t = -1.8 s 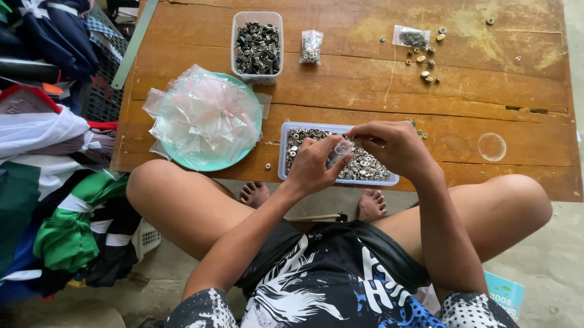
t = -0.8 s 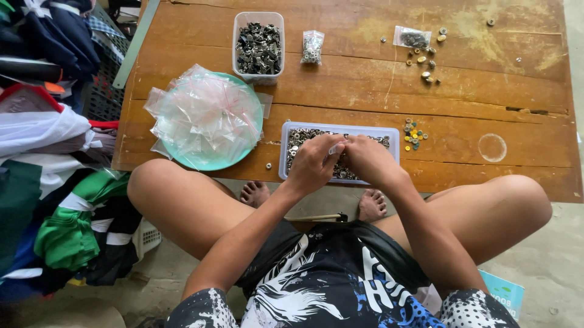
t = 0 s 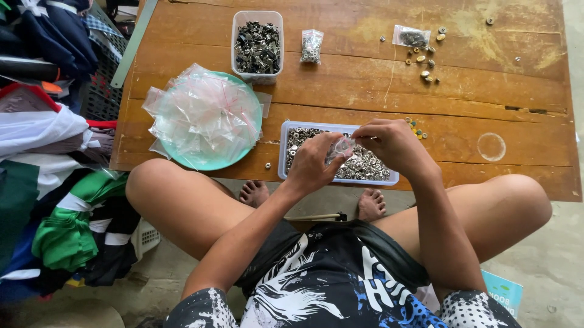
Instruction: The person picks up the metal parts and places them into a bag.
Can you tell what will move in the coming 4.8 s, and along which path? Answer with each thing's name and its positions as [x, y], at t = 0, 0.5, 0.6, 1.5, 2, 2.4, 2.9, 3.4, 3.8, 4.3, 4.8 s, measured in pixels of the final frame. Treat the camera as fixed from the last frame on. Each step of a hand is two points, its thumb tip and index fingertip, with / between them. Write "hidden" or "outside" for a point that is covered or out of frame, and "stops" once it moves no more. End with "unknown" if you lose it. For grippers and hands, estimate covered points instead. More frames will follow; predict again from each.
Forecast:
small clear plastic bag of metal parts: [340, 149] [341, 151] [340, 150] [335, 143] [337, 140] [334, 139] [334, 139] [340, 147] [341, 148] [340, 147] [328, 143]
right hand: [358, 142]/[353, 139] [355, 142]/[348, 135] [357, 143]/[349, 136] [372, 140]/[365, 138] [336, 164]/[342, 153] [355, 150]/[351, 147] [362, 148]/[354, 144] [361, 139]/[358, 130] [362, 143]/[353, 133] [362, 139]/[354, 134] [370, 152]/[364, 147]

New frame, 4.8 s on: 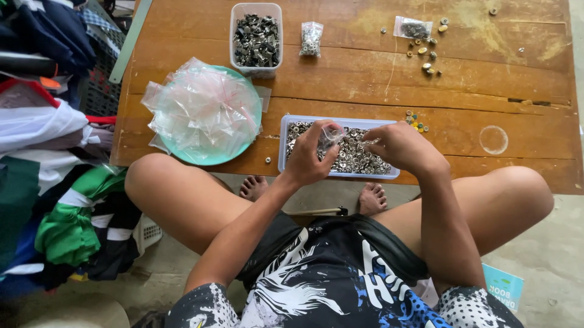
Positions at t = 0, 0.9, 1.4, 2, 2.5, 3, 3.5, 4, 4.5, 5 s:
small clear plastic bag of metal parts: [329, 138] [326, 137] [332, 140] [340, 144] [339, 145] [330, 134] [329, 133] [333, 139] [336, 142] [334, 146]
left hand: [340, 146]/[340, 131] [338, 138]/[338, 131] [347, 143]/[341, 136] [357, 151]/[349, 137] [354, 151]/[349, 139] [338, 140]/[338, 120] [344, 139]/[337, 121] [349, 141]/[346, 131] [352, 145]/[349, 135] [351, 147]/[348, 138]
right hand: [372, 148]/[366, 142] [356, 144]/[344, 143] [362, 138]/[354, 132] [362, 134]/[352, 128] [359, 135]/[350, 127] [342, 162]/[343, 135] [352, 147]/[346, 143] [358, 141]/[352, 141] [359, 131]/[356, 120] [353, 139]/[343, 133]

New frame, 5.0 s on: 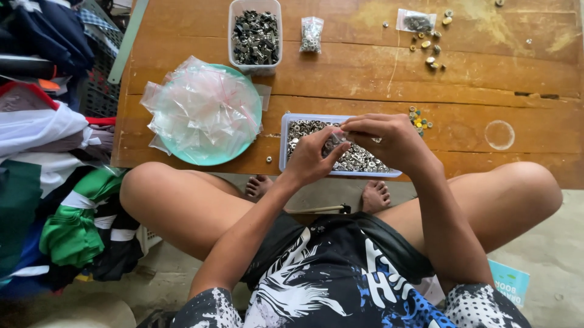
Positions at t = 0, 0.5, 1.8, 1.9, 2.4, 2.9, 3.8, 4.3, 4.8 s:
small clear plastic bag of metal parts: [333, 143] [328, 137] [321, 132] [325, 135] [332, 145] [329, 147] [326, 147] [329, 146] [326, 140]
left hand: [350, 144]/[347, 135] [344, 141]/[337, 132] [340, 140]/[333, 123] [342, 141]/[336, 124] [349, 153]/[339, 140] stops
right hand: [351, 136]/[341, 130] [363, 131]/[357, 125] [356, 140]/[348, 133] [357, 135]/[351, 127] [360, 138]/[352, 130] [341, 142]/[334, 137] [359, 136]/[358, 131] [348, 146]/[343, 138] [349, 141]/[344, 133]

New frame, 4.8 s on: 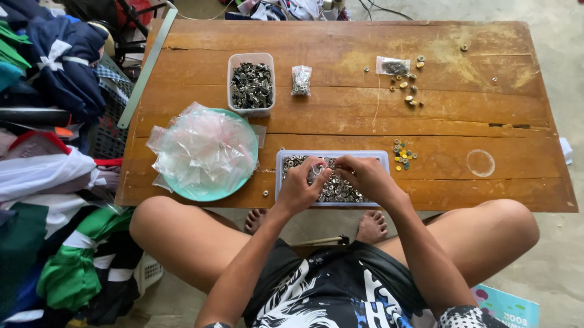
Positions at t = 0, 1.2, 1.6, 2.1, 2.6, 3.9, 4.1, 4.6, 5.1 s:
small clear plastic bag of metal parts: [317, 173] [320, 179] [321, 179] [322, 180] [317, 176] [322, 175] [324, 179] stops
left hand: [331, 170]/[327, 170] [336, 180]/[331, 175] [337, 182]/[332, 175] [338, 182]/[330, 175] [333, 174]/[330, 173] [331, 177]/[331, 171] [333, 181]/[332, 172] [335, 185]/[335, 175] [337, 185]/[335, 174]
right hand: [340, 173]/[334, 166] [334, 171]/[325, 165] [336, 172]/[326, 167] [337, 173]/[327, 172] [343, 172]/[334, 161] [348, 168]/[339, 160] [347, 167]/[339, 161] [336, 174]/[329, 169] [337, 170]/[322, 166]

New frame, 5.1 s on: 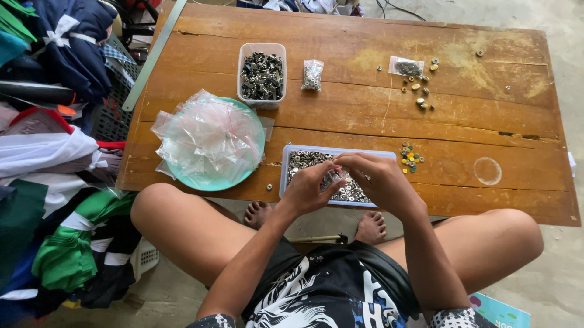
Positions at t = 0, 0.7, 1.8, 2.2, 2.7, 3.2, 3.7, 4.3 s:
right hand: [346, 168]/[332, 163] [340, 184]/[339, 168] [353, 170]/[344, 163] [349, 173]/[342, 164] [344, 176]/[338, 173] [356, 169]/[350, 163] [346, 172]/[341, 166] [351, 171]/[347, 165]

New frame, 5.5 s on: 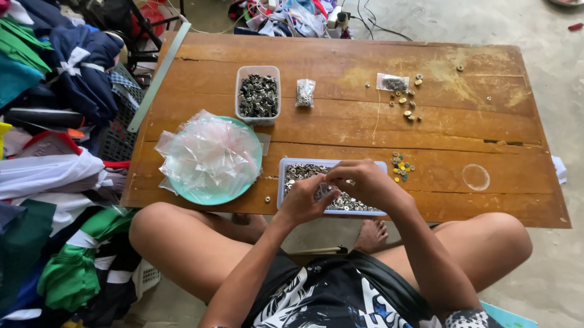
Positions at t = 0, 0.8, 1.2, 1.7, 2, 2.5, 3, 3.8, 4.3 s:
small clear plastic bag of metal parts: [323, 191] [319, 187] [320, 186] [312, 175] [314, 166] [318, 173] [319, 179] stops
left hand: [340, 192]/[333, 186] [336, 189]/[326, 183] [339, 186]/[330, 185] [323, 177]/[317, 167] [326, 174]/[318, 153] [334, 180]/[329, 165] [334, 180]/[331, 176] stops
right hand: [333, 183]/[326, 183] [321, 178]/[324, 177] [330, 177]/[317, 176] [340, 198]/[336, 187] [348, 178]/[342, 178] [348, 179]/[346, 180] [352, 177]/[347, 175] [344, 186]/[341, 182] [348, 185]/[346, 183]

